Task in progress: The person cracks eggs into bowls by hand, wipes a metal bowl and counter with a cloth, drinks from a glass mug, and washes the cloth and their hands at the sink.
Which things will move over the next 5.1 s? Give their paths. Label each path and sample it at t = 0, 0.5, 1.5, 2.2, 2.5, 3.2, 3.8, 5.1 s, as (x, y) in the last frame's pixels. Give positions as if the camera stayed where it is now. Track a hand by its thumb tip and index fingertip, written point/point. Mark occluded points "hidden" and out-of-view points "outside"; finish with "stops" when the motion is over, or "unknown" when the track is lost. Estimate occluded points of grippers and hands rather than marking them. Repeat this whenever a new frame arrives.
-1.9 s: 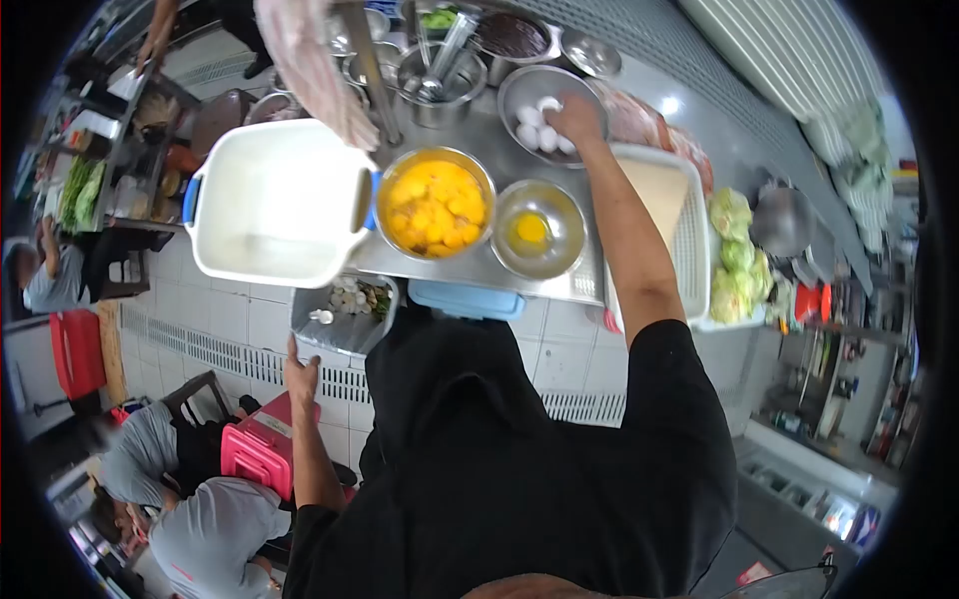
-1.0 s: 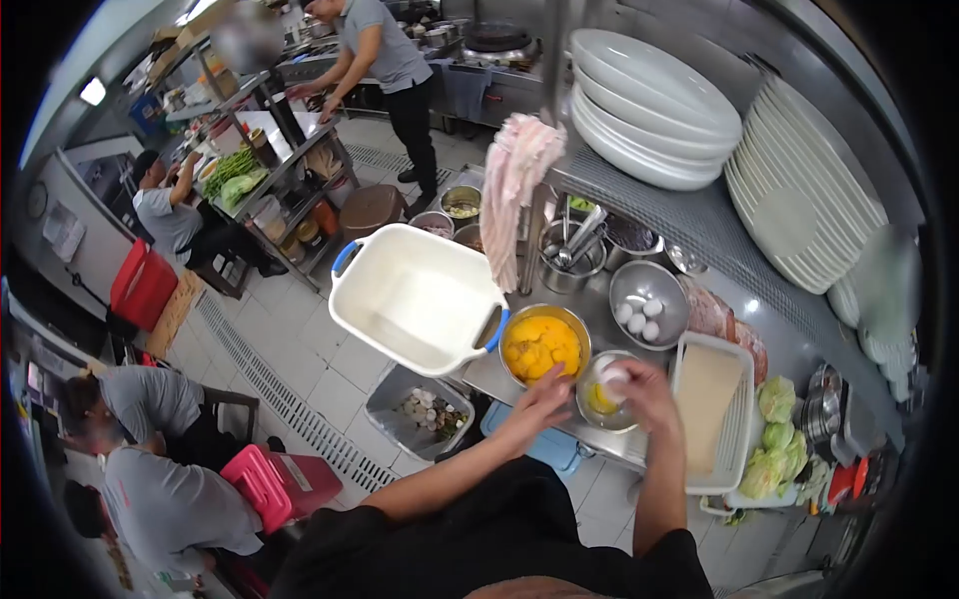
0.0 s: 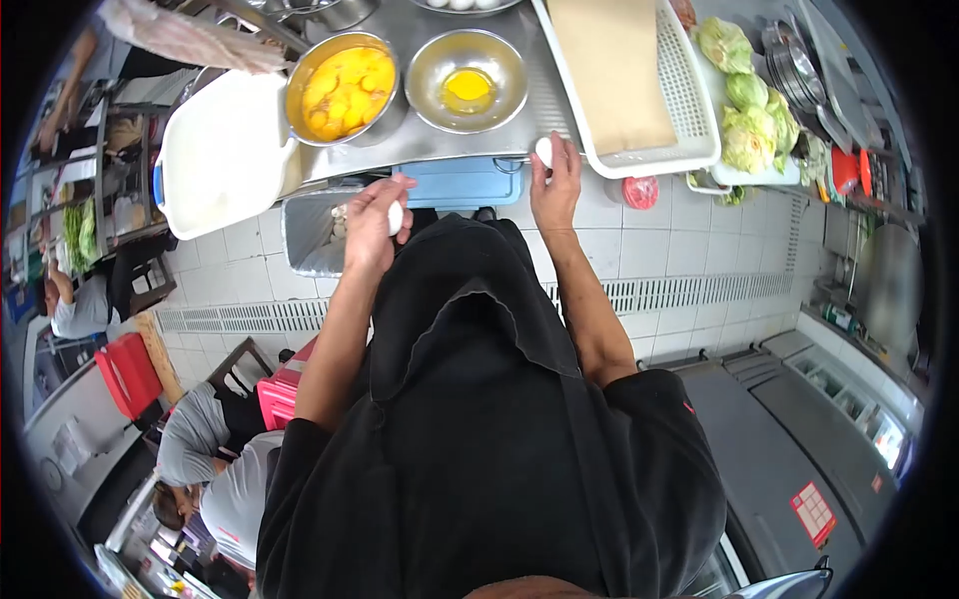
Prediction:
white egg: (545, 151) (469, 70) (455, 22) (307, 230) hidden hidden hidden hidden
white egg: (393, 217) (432, 66) hidden (307, 279) (412, 219) (552, 152) (473, 30) (466, 32)
left hand: (399, 175)/(414, 186) (470, 80)/(471, 50) (443, 41)/(450, 4) (281, 258)/(308, 247) (338, 221)/(366, 210) (426, 182)/(429, 150) (462, 35)/(473, 16) (472, 46)/(473, 27)
right hand: (535, 154)/(555, 130) (474, 55)/(464, 67) (490, 33)/(470, 3) (312, 241)/(323, 231) (398, 227)/(414, 203) (539, 152)/(559, 141) (472, 24)/(472, 25) (466, 36)/(472, 32)

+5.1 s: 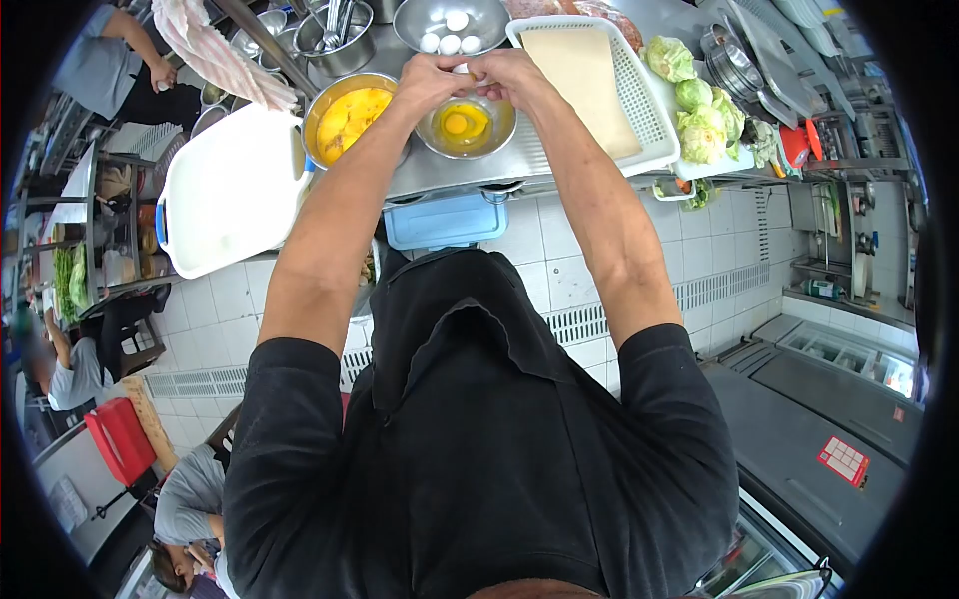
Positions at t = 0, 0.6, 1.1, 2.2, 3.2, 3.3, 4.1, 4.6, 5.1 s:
small steel mixing bowl: (465, 120) (465, 120) (465, 120) (465, 120) (465, 120) (465, 120) (480, 126) (481, 106) (403, 45)
white egg: (466, 70) (468, 60) (474, 48) (458, 78) hidden hidden hidden hidden hidden
left hand: (473, 81)/(469, 67) (450, 71)/(470, 45) (450, 58)/(471, 31) (420, 83)/(443, 68) (303, 321)/(288, 305) (317, 321)/(306, 308) (337, 304)/(330, 293) (340, 330)/(334, 321) (348, 349)/(343, 342)
right hand: (467, 73)/(470, 70) (498, 70)/(479, 51) (499, 57)/(479, 28) (513, 80)/(470, 73) (439, 185)/(441, 203) (471, 158)/(468, 176) (513, 142)/(513, 154) (524, 129)/(523, 138) (445, 63)/(442, 69)

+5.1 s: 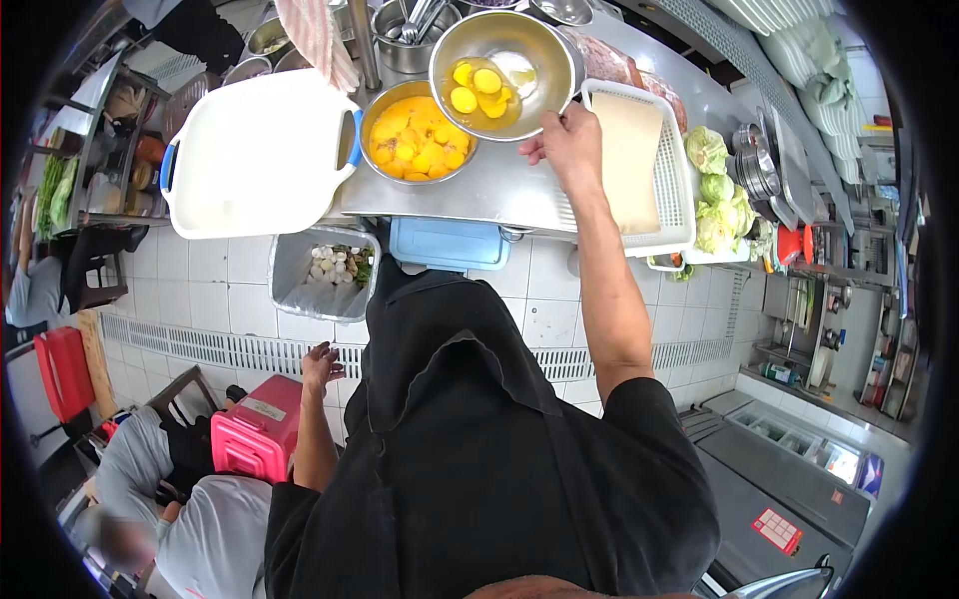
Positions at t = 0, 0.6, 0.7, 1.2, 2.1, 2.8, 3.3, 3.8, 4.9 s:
small steel mixing bowl: (502, 75) (476, 65) (475, 66) (466, 64) (534, 167) stops
white egg: hidden hidden hidden hidden (549, 82) (565, 59) (574, 45) (575, 279) (574, 156)
white egg: hidden hidden hidden hidden (521, 81) (521, 81) (534, 76) (520, 82) (532, 135)
white egg: hidden hidden hidden hidden (512, 66) hidden hidden hidden (523, 154)
left hand: (334, 352)/(328, 342) (337, 353)/(331, 344) (336, 351)/(330, 343) (334, 352)/(329, 343) (351, 285)/(344, 260) (529, 86)/(527, 71) (534, 87)/(532, 67) (548, 77)/(544, 66) (558, 128)/(552, 134)
right hand: (545, 113)/(537, 116) (515, 103)/(511, 108) (511, 106)/(505, 111) (506, 103)/(499, 105) (551, 200)/(542, 202) (548, 81)/(545, 75) (572, 50)/(581, 48) (589, 267)/(574, 263) (596, 154)/(576, 154)

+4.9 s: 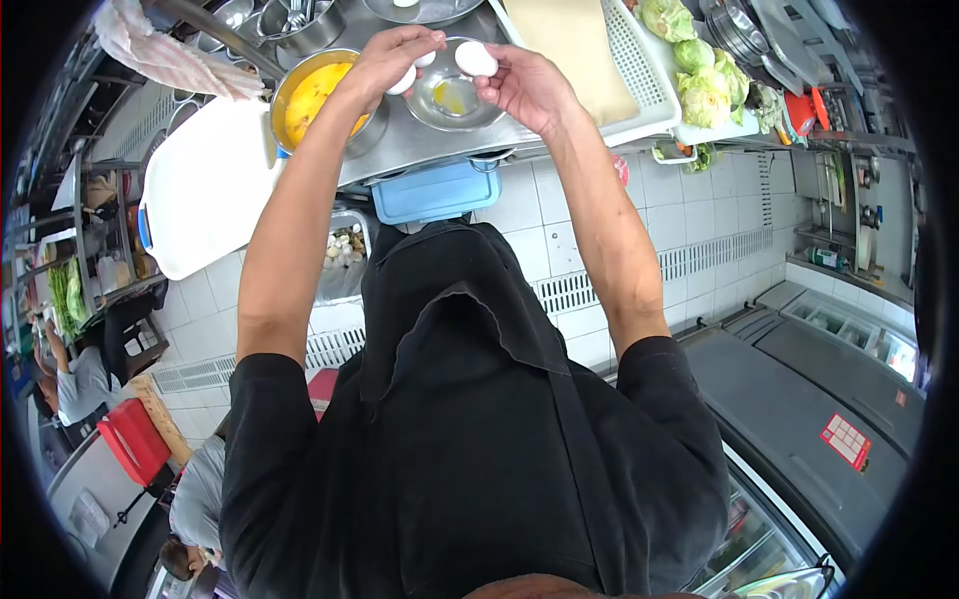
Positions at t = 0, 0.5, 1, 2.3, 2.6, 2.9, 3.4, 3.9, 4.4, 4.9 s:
small steel mixing bowl: (454, 90) (454, 90) (452, 83) (455, 116) (463, 115) (466, 115) (464, 116) (460, 108) stops
white egg: (477, 58) (515, 149) (510, 141) hidden (512, 177) (510, 175) (509, 173) (538, 210) (443, 270) (564, 306)
white egg: (424, 57) (434, 182) (454, 157) hidden hidden hidden hidden (408, 173) (362, 241) (415, 279)
white egg: (400, 79) (413, 202) (435, 166) (401, 189) hidden hidden hidden (385, 187) (338, 268) (388, 310)
left hand: (436, 38)/(440, 47) (433, 155)/(441, 169) (443, 113)/(456, 148) (420, 143)/(414, 170) (425, 138)/(416, 162) (424, 136)/(415, 159) (419, 138)/(415, 162) (406, 138)/(417, 170) (348, 238)/(367, 208) (413, 283)/(427, 231)
right hand: (496, 46)/(475, 55) (495, 137)/(471, 105) (487, 136)/(469, 97) (502, 165)/(459, 130) (500, 166)/(454, 128) (498, 163)/(450, 125) (492, 173)/(445, 151) (525, 196)/(471, 166) (424, 265)/(396, 212) (560, 293)/(539, 240)

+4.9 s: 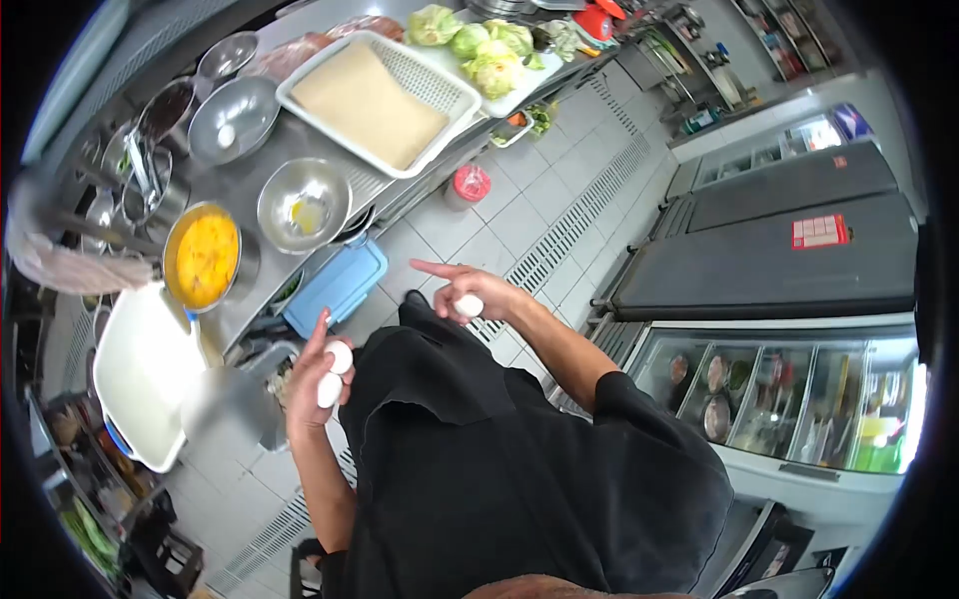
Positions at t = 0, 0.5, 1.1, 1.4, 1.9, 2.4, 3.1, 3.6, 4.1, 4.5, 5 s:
white egg: (469, 305) (615, 159) hidden hidden hidden (604, 67) (383, 204) (370, 197) (314, 197) (302, 174) (293, 184)
white egg: (339, 356) (531, 160) hidden hidden hidden (559, 141) (347, 332) (322, 306) (289, 209) (277, 193) hidden
white egg: (328, 389) (516, 179) (575, 60) (574, 61) (569, 96) (558, 159) (361, 357) (339, 333) hidden hidden hidden
left hand: (332, 356)/(325, 313) (542, 164)/(523, 117) (587, 59)/(570, 33) (581, 63)/(575, 64) (610, 81)/(600, 81) (566, 135)/(552, 123) (341, 324)/(334, 310) (314, 297)/(319, 288) (317, 199)/(299, 200) (304, 187)/(287, 186) (299, 191)/(282, 197)
right hand: (455, 296)/(416, 268) (610, 146)/(610, 115) (589, 60)/(583, 38) (583, 66)/(572, 52) (585, 63)/(586, 65) (601, 54)/(598, 58) (385, 215)/(376, 191) (369, 205)/(367, 186) (311, 178)/(309, 202) (295, 161)/(296, 181) (291, 182)/(290, 180)

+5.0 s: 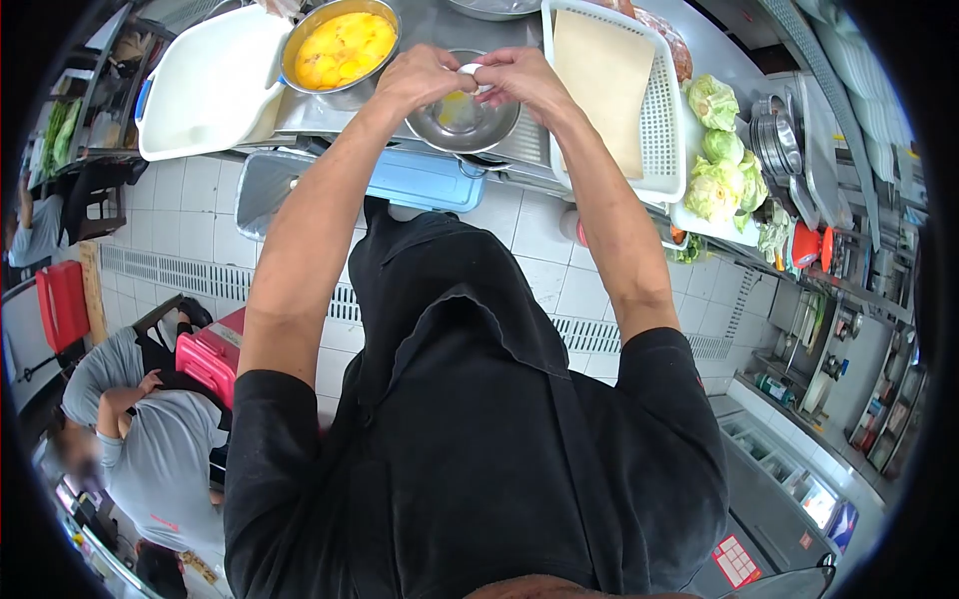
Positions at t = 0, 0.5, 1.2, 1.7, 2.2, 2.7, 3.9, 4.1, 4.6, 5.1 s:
white egg: (474, 76) (470, 75) (417, 117) hidden hidden hidden hidden hidden hidden hidden
white egg: hidden hidden hidden (325, 197) (519, 159) (512, 161) (473, 54) (483, 25) (279, 189) hidden
white egg: hidden hidden (307, 155) hidden hidden hidden hidden (419, 72) (280, 231) (429, 197)
left hand: (471, 88)/(454, 75) (460, 89)/(453, 66) (339, 103)/(342, 72) (344, 214)/(309, 170) (434, 148)/(424, 122) (437, 150)/(429, 117) (457, 66)/(471, 33) (462, 36)/(461, 8) (278, 200)/(270, 183) (419, 149)/(424, 161)
right hand: (474, 73)/(476, 70) (484, 89)/(479, 67) (430, 110)/(411, 100) (325, 213)/(315, 192) (506, 166)/(528, 146) (501, 168)/(520, 153) (498, 58)/(480, 24) (502, 49)/(506, 8) (408, 201)/(400, 159) (438, 215)/(430, 186)

